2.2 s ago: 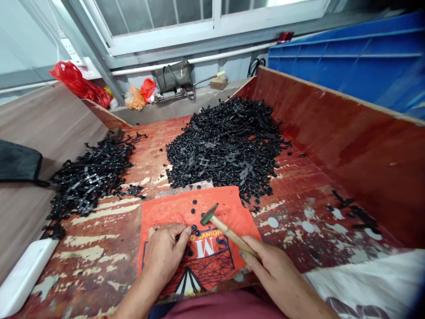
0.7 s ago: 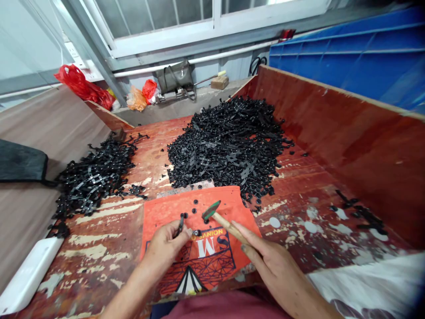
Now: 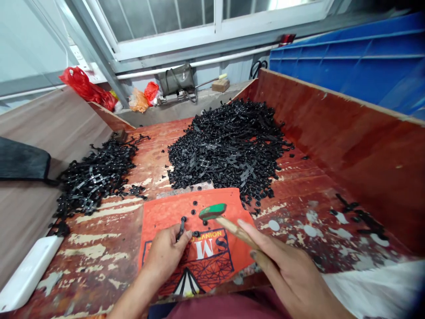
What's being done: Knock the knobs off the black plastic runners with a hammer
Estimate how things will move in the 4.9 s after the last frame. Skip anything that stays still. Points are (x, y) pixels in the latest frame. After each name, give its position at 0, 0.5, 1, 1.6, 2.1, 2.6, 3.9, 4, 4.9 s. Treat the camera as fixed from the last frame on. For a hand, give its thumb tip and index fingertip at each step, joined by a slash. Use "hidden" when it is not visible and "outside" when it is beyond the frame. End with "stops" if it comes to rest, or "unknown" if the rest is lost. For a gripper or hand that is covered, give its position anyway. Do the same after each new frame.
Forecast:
green-headed hammer with wooden handle: (232, 229) (226, 234) (231, 235) (224, 236) (208, 212) (201, 214) (222, 221) (222, 221) (214, 216)
black plastic runner with knobs: (184, 233) (185, 235) (187, 235) (186, 234) (179, 223) (184, 225) (181, 207) (181, 208) (181, 212)
left hand: (192, 231)/(186, 244) (189, 233)/(186, 247) (188, 233)/(189, 244) (189, 235)/(189, 246) (172, 208)/(175, 207) (171, 234)/(167, 250) (192, 205)/(189, 210) (193, 207)/(189, 211) (194, 204)/(184, 217)
right hand: (258, 251)/(238, 222) (256, 252)/(231, 226) (253, 256)/(229, 231) (244, 254)/(222, 231) (207, 242)/(203, 230) (205, 235)/(205, 239) (230, 238)/(224, 233) (229, 239)/(224, 232) (236, 228)/(216, 208)

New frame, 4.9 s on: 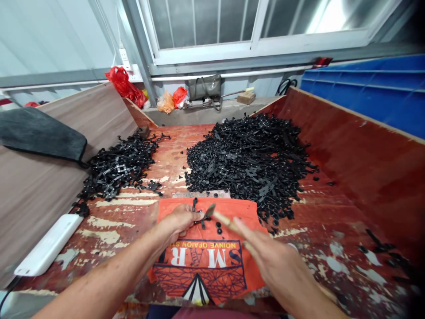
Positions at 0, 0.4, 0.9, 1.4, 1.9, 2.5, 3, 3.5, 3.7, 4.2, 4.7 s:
green-headed hammer with wooden handle: (232, 227) (230, 229) (241, 224) (243, 225) (244, 227) (237, 219) (240, 219) (240, 220) (241, 219) (224, 212) (207, 223)
black plastic runner with knobs: (198, 215) (197, 214) (199, 198) (204, 201) (205, 201) (204, 201) (204, 201) (204, 202) (202, 200) (212, 224) (210, 252)
left hand: (212, 210)/(200, 221) (211, 209)/(201, 220) (207, 201)/(202, 199) (208, 202)/(209, 211) (208, 202)/(210, 214) (208, 203)/(208, 215) (205, 202)/(206, 212) (213, 203)/(209, 208) (206, 201)/(203, 208) (215, 227)/(210, 231) (223, 230)/(222, 241)
right hand: (254, 244)/(236, 219) (247, 243)/(231, 220) (255, 241)/(244, 220) (256, 240)/(244, 218) (256, 240)/(244, 218) (247, 230)/(237, 209) (248, 229)/(239, 209) (249, 231)/(239, 209) (251, 231)/(240, 214) (231, 226)/(231, 230) (226, 235)/(222, 240)

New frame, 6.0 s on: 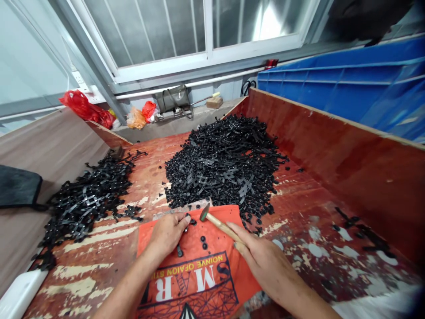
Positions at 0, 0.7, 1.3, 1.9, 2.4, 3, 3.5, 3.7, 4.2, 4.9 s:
green-headed hammer with wooden handle: (226, 229) (217, 226) (221, 224) (230, 225) stops
black plastic runner with knobs: hidden hidden hidden hidden (192, 174) (165, 203) (171, 205) (168, 205) (168, 201) (165, 197)
left hand: (189, 217)/(185, 231) (186, 216)/(187, 227) (184, 217)/(185, 230) (154, 175)/(155, 174) (197, 180)/(199, 178) (160, 203)/(165, 203) (173, 200)/(176, 201) (163, 202)/(175, 199) (160, 204)/(171, 199) (161, 199)/(170, 186)
right hand: (241, 241)/(224, 221) (233, 240)/(217, 217) (232, 237)/(218, 214) (239, 237)/(226, 219) unknown

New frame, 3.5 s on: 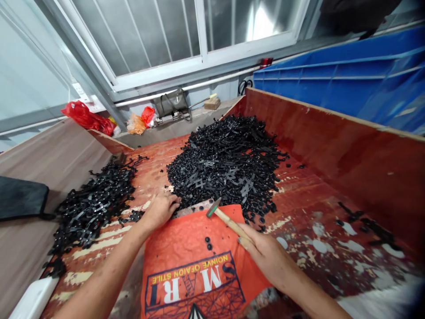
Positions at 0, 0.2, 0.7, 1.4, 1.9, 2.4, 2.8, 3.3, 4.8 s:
green-headed hammer with wooden handle: (232, 226) (233, 228) (232, 226) (232, 226) (243, 198) (223, 233) (209, 251) (232, 233) (245, 254)
black plastic runner with knobs: (175, 209) (173, 209) (172, 205) (169, 201) (203, 234) (210, 275) (218, 296) (224, 287) (193, 272)
left hand: (177, 204)/(180, 205) (167, 207)/(179, 203) (164, 208)/(175, 203) (165, 204)/(173, 191) (200, 245)/(201, 233) (214, 258)/(219, 252) (226, 284)/(230, 291) (209, 274)/(202, 256) (192, 243)/(190, 265)
right hand: (242, 237)/(229, 221) (242, 238)/(230, 221) (242, 239)/(229, 223) (242, 239)/(229, 223) (242, 223)/(236, 218) (223, 256)/(219, 252) (228, 271)/(232, 278) (234, 269)/(236, 264) (263, 274)/(258, 279)

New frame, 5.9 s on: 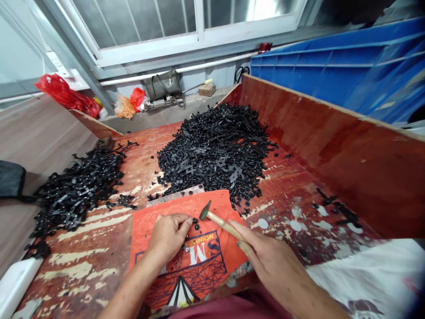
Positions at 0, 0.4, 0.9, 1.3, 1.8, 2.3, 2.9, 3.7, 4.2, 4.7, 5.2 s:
green-headed hammer with wooden handle: (227, 228) (224, 220) (219, 228) (229, 218) (228, 227) (229, 233) (228, 235) (220, 239) (231, 222) (169, 233) (177, 211)
black plastic runner with knobs: (184, 238) (183, 240) (184, 244) (172, 235) (181, 229) (179, 222) (184, 219) (187, 223) (174, 216) (114, 256) (150, 244)
left hand: (191, 220)/(182, 235) (191, 220)/(182, 236) (189, 221)/(182, 237) (179, 219)/(185, 221) (185, 225)/(189, 221) (190, 225)/(184, 221) (194, 223)/(187, 224) (196, 223)/(189, 226) (179, 215)/(177, 214) (123, 253)/(122, 252) (159, 243)/(159, 245)
right hand: (243, 241)/(226, 221) (243, 235)/(224, 213) (235, 237)/(219, 215) (244, 230)/(231, 209) (241, 242)/(228, 221) (246, 248)/(230, 227) (245, 250)/(228, 229) (243, 251)/(223, 229) (239, 236)/(226, 217) (178, 237)/(179, 239) (178, 231)/(178, 232)

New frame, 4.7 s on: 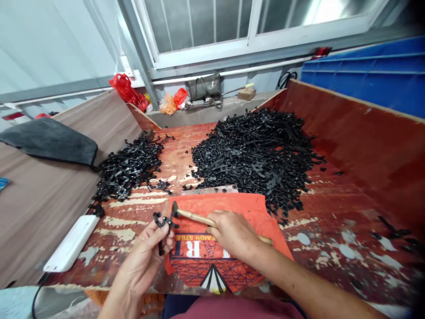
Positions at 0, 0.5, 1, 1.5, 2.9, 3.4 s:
green-headed hammer with wooden handle: (205, 221) (218, 202) (208, 218) (258, 223) (244, 232) (245, 232)
black plastic runner with knobs: (164, 226) (195, 225) (207, 244) (208, 230) stops
left hand: (173, 226)/(169, 225) (205, 225)/(201, 228) (206, 244)/(202, 247) (209, 218)/(204, 230) (210, 221)/(205, 234) (211, 224)/(207, 238)
right hand: (214, 227)/(214, 229) (220, 220)/(218, 221) (219, 239)/(215, 241) (266, 242)/(260, 241) (268, 248)/(249, 221) (259, 246)/(241, 222)

